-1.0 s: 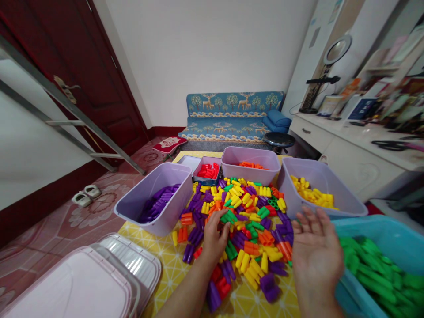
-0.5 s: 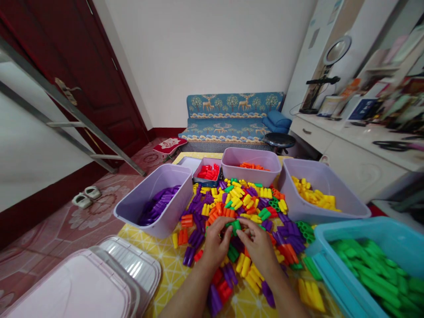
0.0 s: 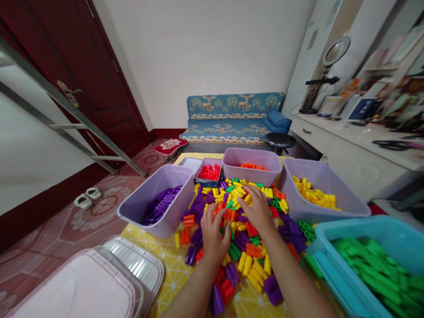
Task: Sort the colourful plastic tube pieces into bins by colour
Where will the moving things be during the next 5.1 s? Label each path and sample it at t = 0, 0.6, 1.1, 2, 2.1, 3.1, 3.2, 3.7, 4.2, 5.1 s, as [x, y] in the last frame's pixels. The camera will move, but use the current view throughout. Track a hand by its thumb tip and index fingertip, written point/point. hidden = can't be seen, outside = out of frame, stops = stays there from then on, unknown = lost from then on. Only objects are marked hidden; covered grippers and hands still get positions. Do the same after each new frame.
yellow tube piece: hidden [240, 219] [237, 217] [318, 203] [318, 203] hidden hidden hidden hidden hidden
yellow tube piece: hidden hidden hidden [243, 227] [243, 227] [243, 227] [243, 227] [236, 220] [228, 221] [230, 233]
left hand: [226, 222]/[227, 210] [234, 226]/[232, 213] [235, 228]/[235, 215] [235, 230]/[238, 223] [235, 230]/[238, 223] [235, 230]/[238, 224] [235, 230]/[238, 224] [237, 228]/[235, 215] [230, 224]/[231, 218] [225, 220]/[229, 219]
right hand: [240, 199]/[242, 189] [241, 221]/[237, 212] [241, 223]/[237, 215] [299, 198]/[304, 198] [301, 197]/[305, 196] [292, 194]/[282, 194] [269, 205]/[265, 205] [241, 226]/[236, 214] [242, 219]/[240, 217] [241, 227]/[236, 208]

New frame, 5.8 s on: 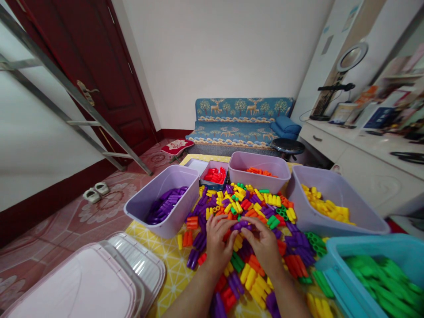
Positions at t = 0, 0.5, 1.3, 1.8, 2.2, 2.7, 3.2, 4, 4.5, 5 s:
purple tube piece: [239, 226] [239, 229] [178, 193] hidden hidden hidden hidden hidden hidden hidden
orange tube piece: hidden hidden hidden hidden hidden hidden hidden hidden [237, 225] [240, 234]
left hand: [236, 232]/[238, 223] [238, 233]/[238, 227] [180, 199]/[181, 193] [184, 202]/[190, 192] [203, 204]/[205, 196] [238, 227]/[239, 219] [182, 196]/[189, 188] [235, 239]/[238, 213] [231, 224]/[234, 216] [237, 225]/[231, 202]
right hand: [244, 227]/[243, 219] [247, 227]/[245, 221] [246, 226]/[245, 221] [247, 226]/[245, 222] [247, 225]/[246, 222] [249, 227]/[246, 221] [253, 224]/[248, 223] [249, 224]/[245, 220] [242, 231]/[240, 218] [240, 234]/[234, 223]

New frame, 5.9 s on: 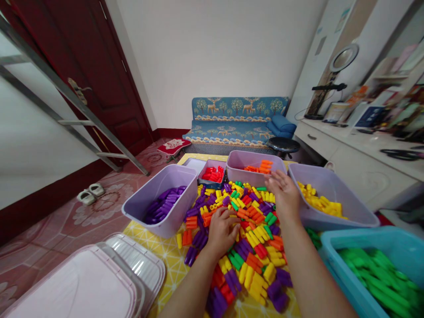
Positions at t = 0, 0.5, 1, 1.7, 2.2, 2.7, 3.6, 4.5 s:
red tube piece: hidden hidden [241, 218] [237, 218] [226, 198] hidden hidden hidden
left hand: [238, 225]/[243, 223] [238, 224]/[237, 211] [235, 227]/[237, 215] [239, 224]/[238, 213] [225, 197]/[225, 192] [237, 212]/[234, 198] [233, 231]/[235, 210] [238, 226]/[239, 223]
right hand: [269, 180]/[272, 173] [238, 207]/[240, 195] [242, 225]/[238, 214] [244, 220]/[241, 211] [243, 221]/[240, 213] [242, 220]/[240, 213] [240, 229]/[235, 210] [244, 221]/[241, 218]

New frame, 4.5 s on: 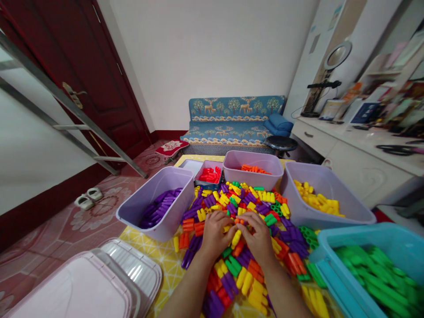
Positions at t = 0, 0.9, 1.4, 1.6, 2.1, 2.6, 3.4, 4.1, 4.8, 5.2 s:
left hand: [235, 227]/[236, 224] [240, 233]/[243, 228] [239, 232]/[243, 226] [239, 232]/[242, 227] [237, 233]/[235, 207] [238, 233]/[238, 216] [242, 233]/[237, 214] [240, 232]/[237, 215] [233, 227]/[233, 210] [231, 221]/[231, 213]
right hand: [240, 222]/[237, 219] [249, 218]/[247, 216] [259, 199]/[260, 193] [257, 200]/[257, 190] [244, 208]/[244, 201] [238, 219]/[235, 219] [242, 220]/[239, 221] [268, 223]/[273, 212] [235, 221]/[234, 215] [238, 226]/[237, 214]

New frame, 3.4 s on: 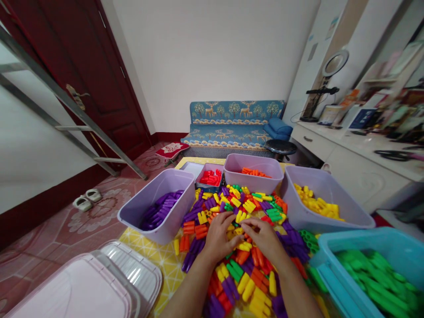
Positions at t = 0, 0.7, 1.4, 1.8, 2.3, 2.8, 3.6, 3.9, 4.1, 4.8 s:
yellow tube piece: hidden hidden hidden [223, 225] [227, 227] [229, 226] [229, 221] [232, 221] [235, 223] [237, 224]
left hand: [242, 236]/[238, 217] [240, 235]/[238, 218] [233, 229]/[234, 213] [232, 223]/[232, 216] [233, 226]/[234, 215] [237, 230]/[236, 223] [229, 221]/[233, 218] [231, 224]/[234, 216] stops
right hand: [242, 223]/[240, 224] [268, 226]/[273, 215] [236, 224]/[235, 218] [239, 229]/[237, 217] [237, 232]/[234, 222] [242, 228]/[238, 221] [247, 231]/[241, 228] [244, 226]/[239, 222] [241, 228]/[240, 218] [243, 227]/[241, 223]

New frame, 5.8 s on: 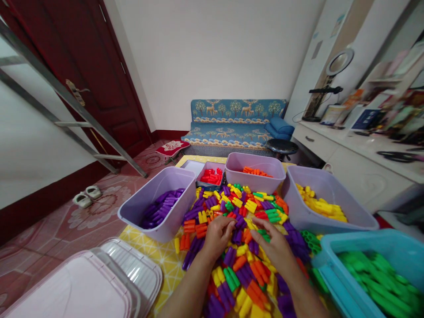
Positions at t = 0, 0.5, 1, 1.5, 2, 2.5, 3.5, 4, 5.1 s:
purple tube piece: hidden [239, 220] [241, 220] [239, 224] [176, 191] [169, 192] hidden hidden hidden
left hand: [234, 223]/[238, 226] [233, 230]/[236, 213] [237, 230]/[238, 213] [238, 230]/[239, 222] [183, 195]/[186, 196] [169, 192]/[179, 195] [244, 232]/[243, 210] [241, 224]/[240, 212] [234, 223]/[236, 210]
right hand: [253, 230]/[252, 219] [246, 230]/[242, 212] [242, 225]/[240, 209] [245, 222]/[242, 210] [247, 220]/[240, 216] [247, 221]/[241, 217] [252, 218]/[246, 213] [248, 221]/[244, 213] [243, 224]/[243, 215]

